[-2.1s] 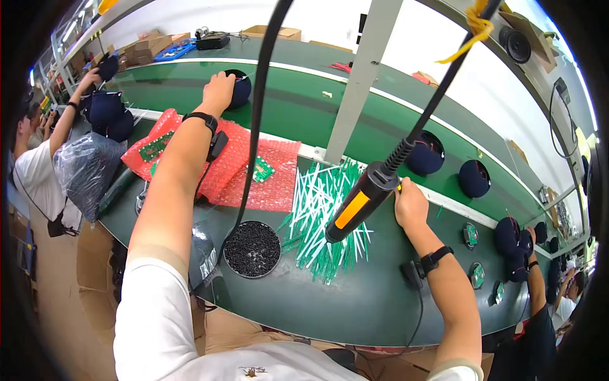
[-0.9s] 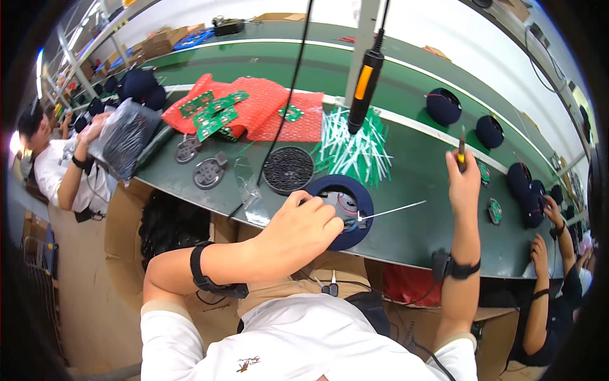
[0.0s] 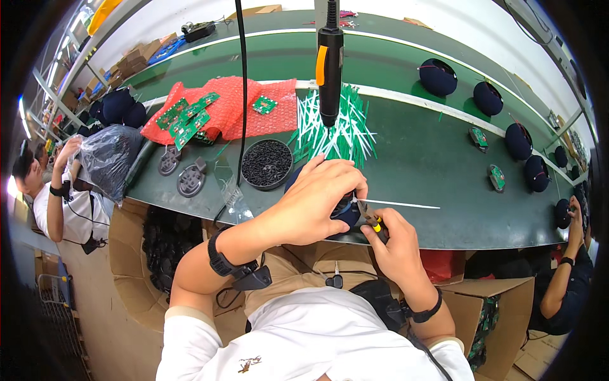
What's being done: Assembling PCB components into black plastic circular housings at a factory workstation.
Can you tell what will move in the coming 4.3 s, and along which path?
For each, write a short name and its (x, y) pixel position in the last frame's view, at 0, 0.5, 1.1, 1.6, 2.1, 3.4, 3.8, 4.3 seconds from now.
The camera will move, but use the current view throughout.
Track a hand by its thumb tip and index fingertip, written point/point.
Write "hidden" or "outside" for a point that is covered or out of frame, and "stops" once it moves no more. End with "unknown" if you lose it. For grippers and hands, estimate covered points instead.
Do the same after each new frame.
navy round speaker shell: (319, 196) (315, 195) (331, 163) (375, 60) (402, 104) stops
yellow and black cutting pliers: (372, 221) (372, 222) (400, 173) (417, 64) (396, 96) (389, 117) stops
white cable tie tail: (403, 192) (408, 190) (269, 136) (208, 127) (200, 88) hidden hidden hidden
green circuit board: (264, 105) (264, 105) (264, 105) (264, 105) (264, 105) (259, 86) (285, 197) (305, 184)
right hand: (364, 229)/(374, 218) (365, 225)/(370, 215) (378, 197)/(395, 169) (411, 75)/(424, 67) (397, 102)/(406, 99) (394, 99)/(405, 98) (306, 182)/(299, 174) (313, 175)/(311, 171)

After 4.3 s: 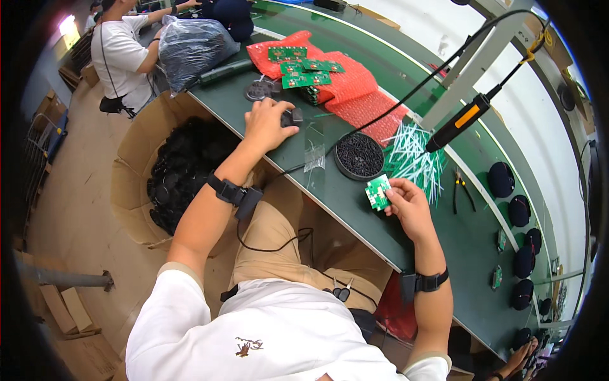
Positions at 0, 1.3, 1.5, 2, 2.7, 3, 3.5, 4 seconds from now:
green circuit board: (378, 192) (395, 189) (398, 187) (393, 196) (381, 199) (384, 198) hidden hidden
black plastic circular housing: (284, 118) (378, 218) (378, 218) (376, 211) (377, 208) (378, 204) stops
left hand: (294, 132)/(289, 107) (388, 211)/(387, 186) (369, 244)/(382, 181) (373, 239)/(379, 176) (368, 222)/(376, 200) (374, 213)/(376, 191) (376, 209)/(378, 192) (374, 208)/(378, 190)
right hand: (387, 190)/(385, 185) (403, 196)/(401, 187) (408, 191)/(404, 182) (402, 194)/(399, 186) (387, 214)/(387, 195) (385, 214)/(386, 193) (384, 212)/(386, 196) (383, 213)/(386, 198)

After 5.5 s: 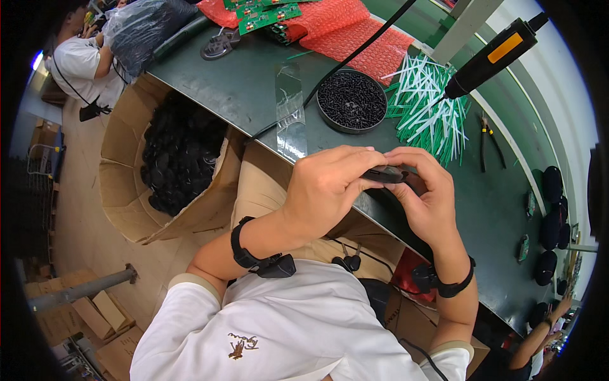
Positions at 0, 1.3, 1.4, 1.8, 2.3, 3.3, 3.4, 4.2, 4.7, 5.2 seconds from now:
green circuit board: hidden (375, 156) (374, 171) (368, 178) (368, 178) (379, 171) (379, 171) (377, 177) stops
black plastic circular housing: (383, 174) (378, 171) (371, 175) (365, 178) (366, 178) (378, 173) (378, 173) (376, 179) stops
black and orange electric screwdriver: (492, 58) (492, 58) (492, 58) (492, 58) (492, 58) (494, 77) (510, 107) (499, 118) (485, 122) (475, 123)
left hand: (368, 179)/(379, 156) (363, 179)/(375, 159) (358, 195)/(369, 172) (357, 219)/(362, 186) (359, 216)/(365, 186) (365, 100)/(360, 96) (366, 95)/(361, 91) (368, 164)/(373, 152) (370, 167)/(374, 152) (371, 176)/(377, 151)
right hand: (389, 181)/(389, 159) (395, 182)/(393, 163) (394, 190)/(390, 169) (382, 192)/(385, 164) (382, 192)/(387, 166) (458, 81)/(467, 57) (461, 92)/(465, 64) (441, 84)/(446, 62) (438, 90)/(445, 69) (426, 92)/(440, 76)

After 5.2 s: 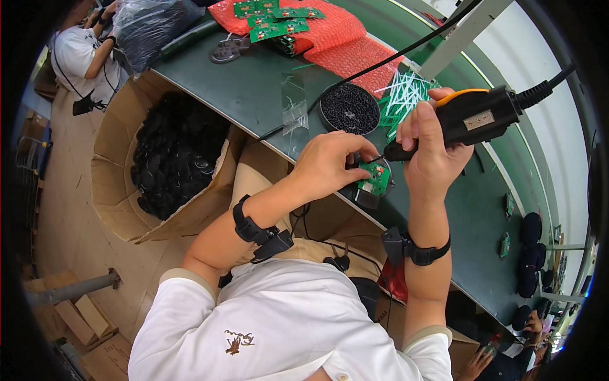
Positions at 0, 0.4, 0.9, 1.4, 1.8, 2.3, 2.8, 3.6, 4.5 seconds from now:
green circuit board: (374, 178) (374, 177) (374, 178) (373, 178) (374, 181) (413, 196) (513, 271) (513, 282) (513, 282)
black plastic circular housing: (371, 181) (371, 179) (371, 180) (371, 181) (371, 184) (411, 199) (512, 273) (512, 284) (512, 284)
black and orange electric screwdriver: (457, 122) (453, 120) (448, 116) (444, 113) (472, 110) (487, 64) stops
left hand: (365, 177)/(371, 154) (364, 178)/(370, 154) (363, 177)/(369, 153) (365, 176)/(369, 152) (356, 208)/(372, 174) (369, 200)/(376, 158) unknown
right hand: (418, 103)/(429, 90) (413, 103)/(423, 91) (405, 101)/(414, 94) (404, 102)/(411, 90) (455, 111)/(464, 94) (427, 201)/(427, 194) (515, 274)/(514, 273) (502, 216)/(503, 212) (447, 195)/(459, 197)

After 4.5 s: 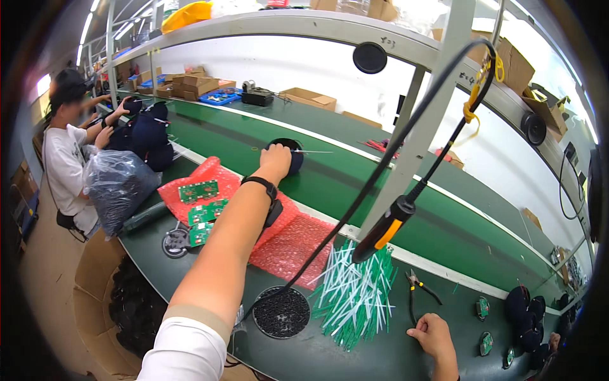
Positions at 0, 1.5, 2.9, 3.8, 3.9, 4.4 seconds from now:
yellow and black cutting pliers: (417, 288) outside outside outside outside outside
navy round speaker shell: (285, 157) outside outside outside outside outside
white cable tie tail: (314, 151) (376, 360) (374, 374) outside outside (323, 314)
left hand: (284, 157)/(283, 154) outside/(348, 372) outside/(342, 379) outside outside (307, 326)/(311, 321)
right hand: (407, 335)/(421, 332) outside/(437, 375) (374, 372)/(370, 370) outside/(358, 379) outside/(358, 379) outside

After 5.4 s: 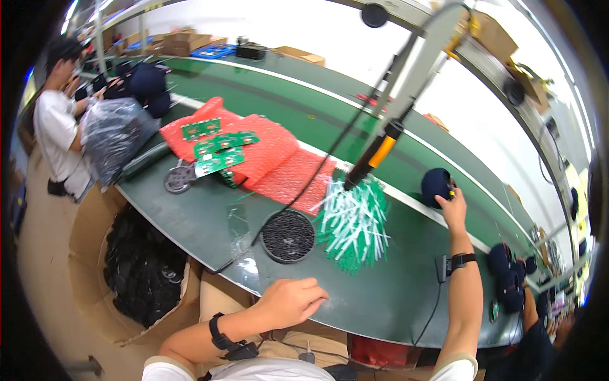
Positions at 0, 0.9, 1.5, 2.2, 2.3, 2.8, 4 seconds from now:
yellow and black cutting pliers: (451, 191) (435, 212) (412, 240) stops
navy round speaker shell: (438, 188) (451, 207) stops
green circuit board: (207, 166) (207, 166) (247, 237) (300, 279) (301, 280) (303, 281) (216, 217)
green circuit board: (232, 157) (232, 157) (284, 234) (328, 278) (328, 277) (328, 278) (325, 274)
left hand: (321, 302)/(323, 298) (223, 195)/(211, 184) (221, 230)/(226, 228) (303, 279)/(300, 264) (303, 278)/(300, 264) (302, 280)/(297, 267) (214, 202)/(210, 193)
right hand: (438, 197)/(451, 189) (411, 233)/(419, 224) (350, 275)/(350, 266) (313, 275)/(316, 272) (313, 275)/(316, 272) (313, 276)/(316, 274) (319, 266)/(320, 265)

